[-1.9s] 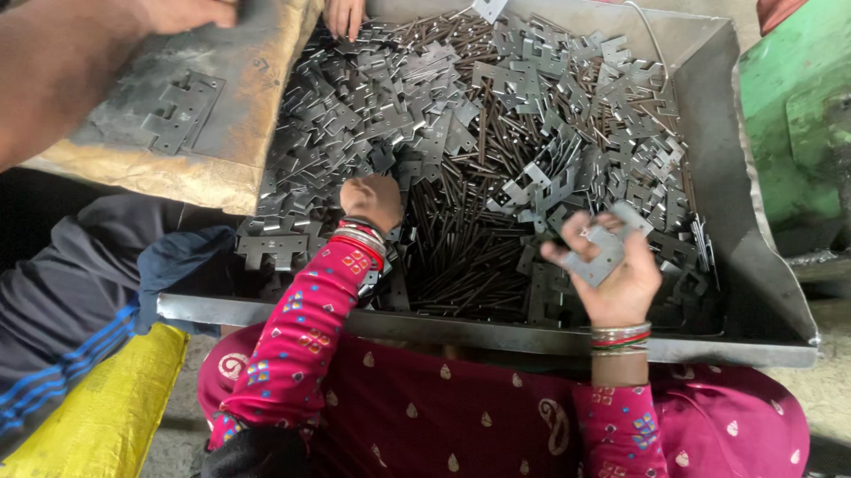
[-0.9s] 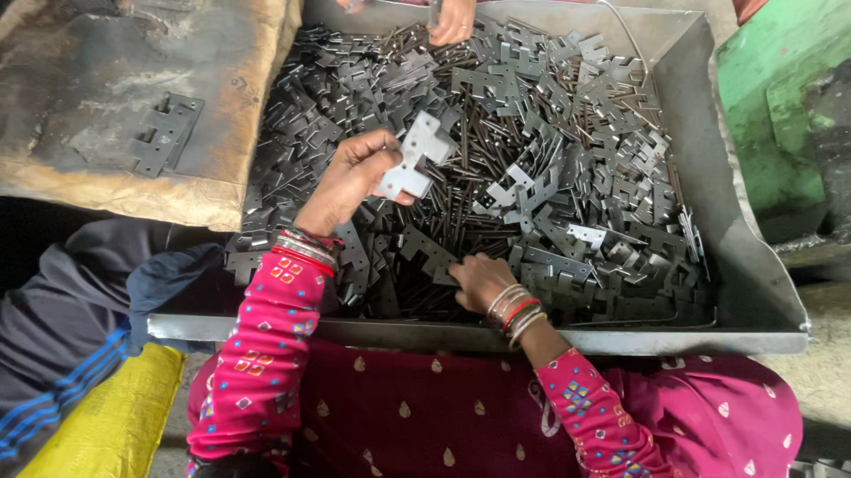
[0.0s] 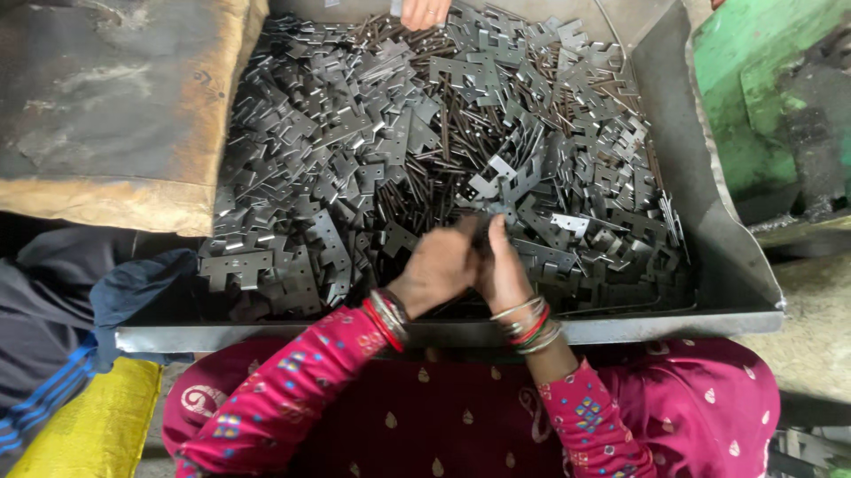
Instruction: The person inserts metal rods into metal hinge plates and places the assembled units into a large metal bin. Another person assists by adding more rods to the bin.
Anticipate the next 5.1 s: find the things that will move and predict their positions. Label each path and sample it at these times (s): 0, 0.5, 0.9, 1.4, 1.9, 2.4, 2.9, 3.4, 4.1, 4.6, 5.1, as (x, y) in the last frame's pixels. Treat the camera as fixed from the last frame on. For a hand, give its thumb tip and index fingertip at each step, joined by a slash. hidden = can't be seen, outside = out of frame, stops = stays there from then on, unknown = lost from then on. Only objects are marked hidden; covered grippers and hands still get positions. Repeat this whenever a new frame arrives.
notched steel hinge plate: (481, 235) (145, 99) (112, 104) (112, 104) (112, 104) (112, 104) hidden hidden hidden hidden hidden
tabbed steel hinge plate: (471, 231) (156, 96) (130, 100) (130, 100) (130, 100) (130, 100) hidden hidden hidden hidden hidden
notched steel hinge plate: hidden (532, 222) (531, 233) (538, 256) (456, 246) (511, 250) (340, 201) (102, 134) stops
tabbed steel hinge plate: (399, 239) (399, 239) (425, 255) (417, 207) (409, 191) (466, 203) (316, 170) (101, 122) stops
notched steel hinge plate: hidden hidden hidden hidden hidden hidden (491, 261) (478, 254) (471, 238) (473, 246) (495, 236)
tabbed steel hinge plate: hidden hidden hidden hidden hidden hidden hidden hidden (365, 176) (374, 153) (484, 238)
left hand: (478, 254)/(477, 224) (154, 145)/(113, 98) (410, 250)/(413, 236) (409, 201)/(415, 195) (397, 171)/(400, 155) (477, 220)/(474, 202) (198, 115)/(192, 108) (337, 167)/(315, 171) (356, 185)/(352, 187) (371, 134)/(383, 151) (500, 253)/(486, 217)
right hand: (500, 219)/(468, 220) (526, 254)/(534, 248) (546, 228)/(550, 223) (552, 218)/(534, 225) (467, 263)/(468, 250) (520, 223)/(503, 223) (475, 274)/(498, 264) (491, 256)/(489, 256) (465, 246)/(464, 239) (458, 259)/(459, 251) (513, 224)/(492, 227)

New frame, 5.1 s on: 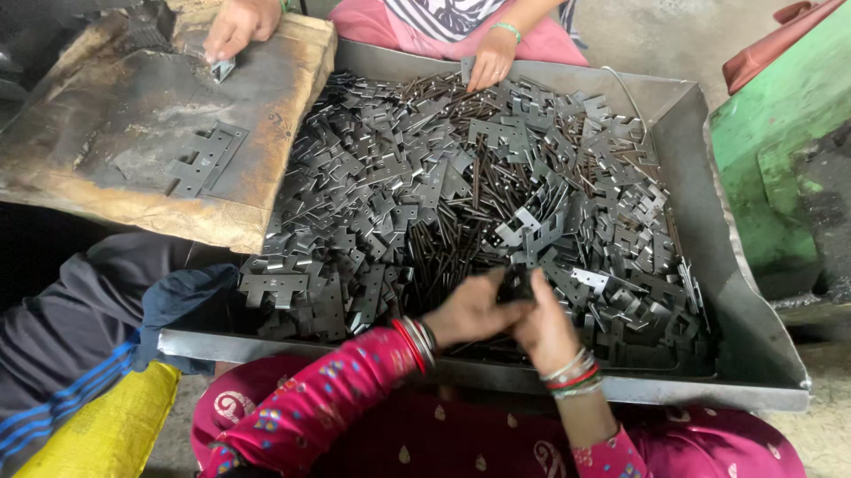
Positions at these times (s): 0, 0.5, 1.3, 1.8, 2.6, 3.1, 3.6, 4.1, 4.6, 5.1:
notched steel hinge plate: (517, 283) (430, 183) (124, 121) (167, 128) (234, 138) (234, 138) (234, 138) (234, 138) (234, 138) hidden
tabbed steel hinge plate: (508, 283) (440, 177) (144, 111) (185, 122) (247, 137) (247, 137) (247, 137) (247, 137) (247, 137) hidden
notched steel hinge plate: hidden hidden hidden (516, 297) (631, 252) (523, 299) (484, 301) (518, 302) (565, 304) (553, 299)
tabbed steel hinge plate: hidden hidden hidden hidden hidden hidden hidden hidden (446, 269) (452, 202)
left hand: (522, 299)/(510, 264) (428, 222)/(435, 200) (176, 135)/(171, 108) (208, 122)/(190, 104) (403, 276)/(403, 269) (401, 285)/(400, 278) (434, 265)/(418, 260) (451, 268)/(447, 257) (470, 312)/(473, 293) (445, 223)/(447, 186)
right hand: (536, 273)/(515, 274) (508, 324)/(520, 290) (514, 317)/(522, 290) (513, 319)/(522, 291) (638, 290)/(649, 272) (508, 299)/(512, 286) (497, 318)/(495, 305) (501, 318)/(505, 307) (562, 283)/(554, 284) (545, 288)/(535, 278)

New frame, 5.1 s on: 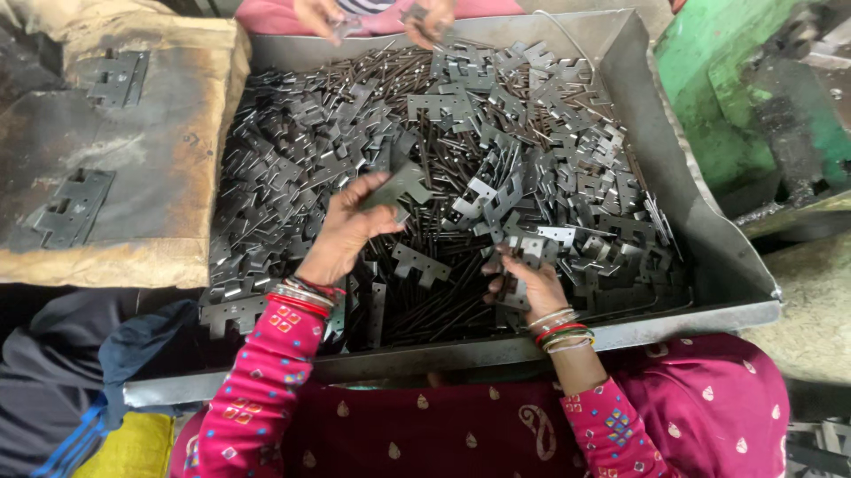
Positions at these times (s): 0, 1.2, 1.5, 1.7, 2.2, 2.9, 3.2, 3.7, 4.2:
notched steel hinge plate: (521, 266) (116, 173) (122, 198) (122, 198) (122, 198) (122, 198) (122, 198) hidden hidden
tabbed steel hinge plate: (398, 190) (125, 166) (145, 197) (145, 197) (145, 197) (145, 197) (145, 197) hidden hidden
notched steel hinge plate: hidden (509, 232) (515, 236) (527, 241) (538, 252) (498, 260) (541, 262) (458, 248) (104, 171)
tabbed steel hinge plate: (420, 266) (420, 266) (420, 266) (436, 268) (437, 254) (438, 233) (395, 207) (447, 243) (124, 163)
left hand: (394, 212)/(389, 174) (120, 184)/(86, 167) (365, 221)/(360, 223) (419, 259)/(421, 254) (421, 272)/(424, 264) (423, 241)/(423, 238) (400, 197)/(409, 190) (435, 263)/(431, 241) (126, 182)/(98, 155)
right hand: (509, 257)/(499, 249) (508, 244)/(521, 228) (521, 237)/(529, 233) (543, 240)/(548, 235) (527, 246)/(512, 235) (481, 266)/(486, 260) (552, 236)/(537, 231) (463, 271)/(453, 260) (496, 272)/(505, 252)

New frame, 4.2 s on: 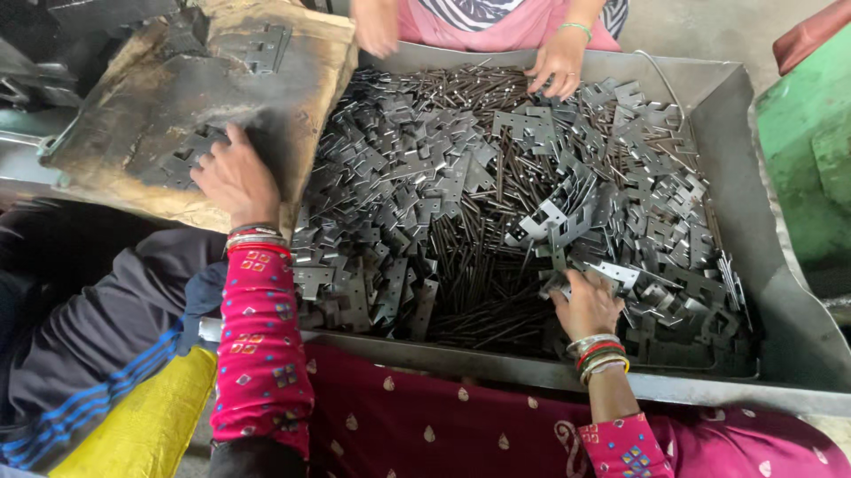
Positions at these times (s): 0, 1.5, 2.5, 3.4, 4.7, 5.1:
notched steel hinge plate: (229, 130) (229, 159) hidden hidden hidden hidden
tabbed steel hinge plate: (245, 126) (247, 157) hidden hidden hidden hidden
notched steel hinge plate: (558, 280) (499, 289) (538, 275) hidden hidden hidden
tabbed steel hinge plate: hidden (466, 266) (530, 271) hidden hidden hidden
notched steel hinge plate: hidden hidden hidden (566, 264) (476, 304) (526, 296)
tabbed steel hinge plate: hidden hidden hidden hidden (424, 261) (448, 214)
left hand: (242, 143)/(226, 116) (460, 249)/(458, 240) (529, 297)/(529, 263) (354, 154)/(358, 146) (409, 259)/(410, 245) (448, 214)/(441, 215)
right hand: (553, 293)/(566, 275) (508, 309)/(513, 294) (552, 265)/(520, 267) (556, 263)/(570, 258) (488, 316)/(480, 299) (508, 305)/(513, 291)

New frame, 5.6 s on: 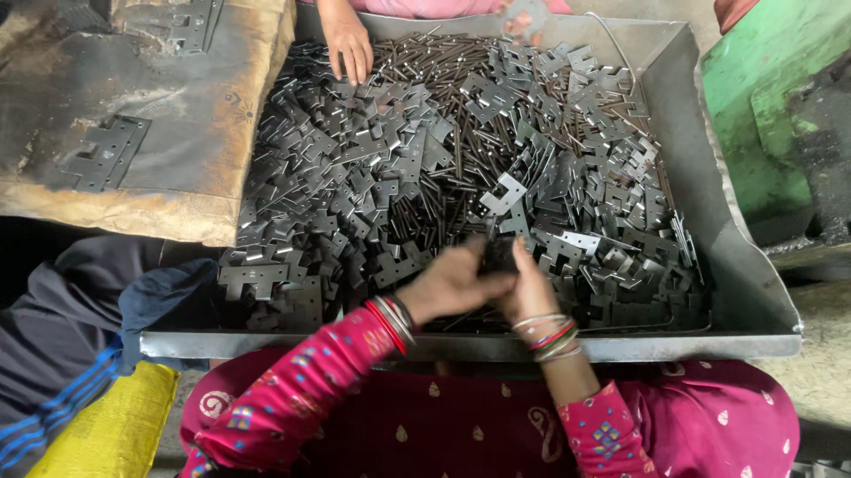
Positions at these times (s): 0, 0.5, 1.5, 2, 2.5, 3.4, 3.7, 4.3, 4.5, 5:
notched steel hinge plate: (501, 255) (429, 163) hidden hidden hidden hidden hidden hidden hidden hidden
tabbed steel hinge plate: (492, 255) (437, 156) (188, 138) hidden hidden hidden hidden hidden hidden hidden
notched steel hinge plate: (503, 194) (514, 200) (583, 244) (482, 219) (474, 232) (387, 145) (146, 128) (154, 120) (154, 120) hidden
tabbed steel hinge plate: hidden hidden hidden (440, 218) (423, 202) (388, 140) (157, 123) (162, 119) (162, 119) hidden
notched steel hinge plate: hidden hidden hidden hidden hidden (514, 217) (512, 207) (496, 240) (540, 228) (489, 224)
tabbed steel hinge plate: hidden hidden hidden hidden hidden hidden hidden hidden (389, 192) (414, 205)
left hand: (503, 284)/(485, 260) (412, 220)/(415, 189) (420, 249)/(408, 240) (430, 221)/(423, 230) (420, 191)/(420, 192) (380, 183)/(382, 169) (172, 134)/(146, 110) (406, 236)/(404, 236) (400, 239)/(402, 238) (426, 186)/(430, 186)
right hand: (518, 243)/(490, 251) (514, 204)/(524, 195) (601, 221)/(587, 217) (477, 227)/(486, 221) (460, 236)/(472, 228) (499, 220)/(520, 207) (509, 215)/(527, 206) (507, 238)/(506, 232) (579, 233)/(569, 225) (487, 230)/(496, 223)

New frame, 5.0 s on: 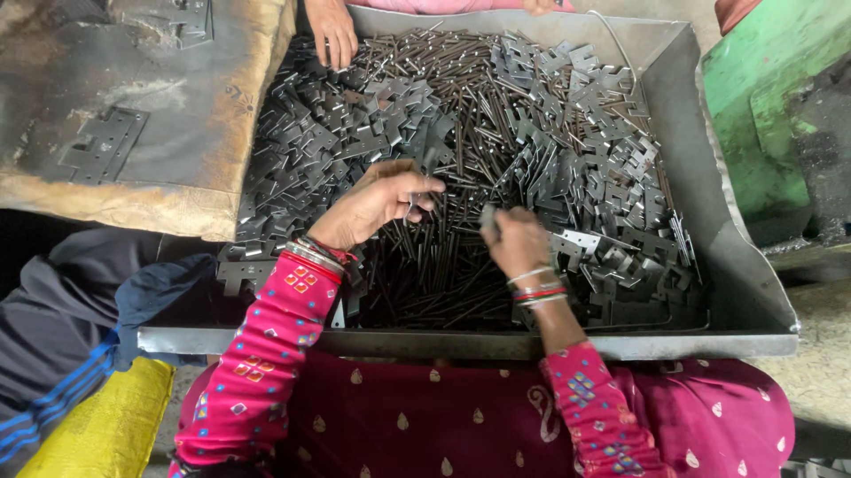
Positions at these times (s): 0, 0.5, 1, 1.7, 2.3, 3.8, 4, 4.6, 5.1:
notched steel hinge plate: (489, 220) (563, 237) (468, 209) (158, 143) (158, 143) hidden hidden hidden hidden
tabbed steel hinge plate: (415, 200) (408, 163) (476, 203) (181, 138) (181, 138) hidden hidden hidden hidden
notched steel hinge plate: hidden hidden hidden (505, 260) (624, 214) (467, 218) (383, 135) (150, 148) (150, 148)
tabbed steel hinge plate: hidden hidden hidden hidden hidden (474, 213) (391, 129) (178, 143) (178, 143)
notched steel hinge plate: hidden hidden hidden hidden hidden hidden (542, 243) (528, 230) (605, 254)
left hand: (427, 182)/(431, 182) (407, 157)/(412, 153) (450, 228)/(450, 212) (333, 152)/(331, 131) (387, 215)/(386, 213) (452, 240)/(448, 227) (362, 169)/(363, 156) (340, 165)/(335, 156) (373, 199)/(371, 198)
right hand: (487, 227)/(496, 220) (576, 213)/(563, 217) (498, 245)/(490, 238) (492, 265)/(508, 254) (617, 247)/(631, 223) (487, 251)/(482, 239) (524, 242)/(540, 232) (527, 238)/(531, 231) (650, 230)/(596, 216)

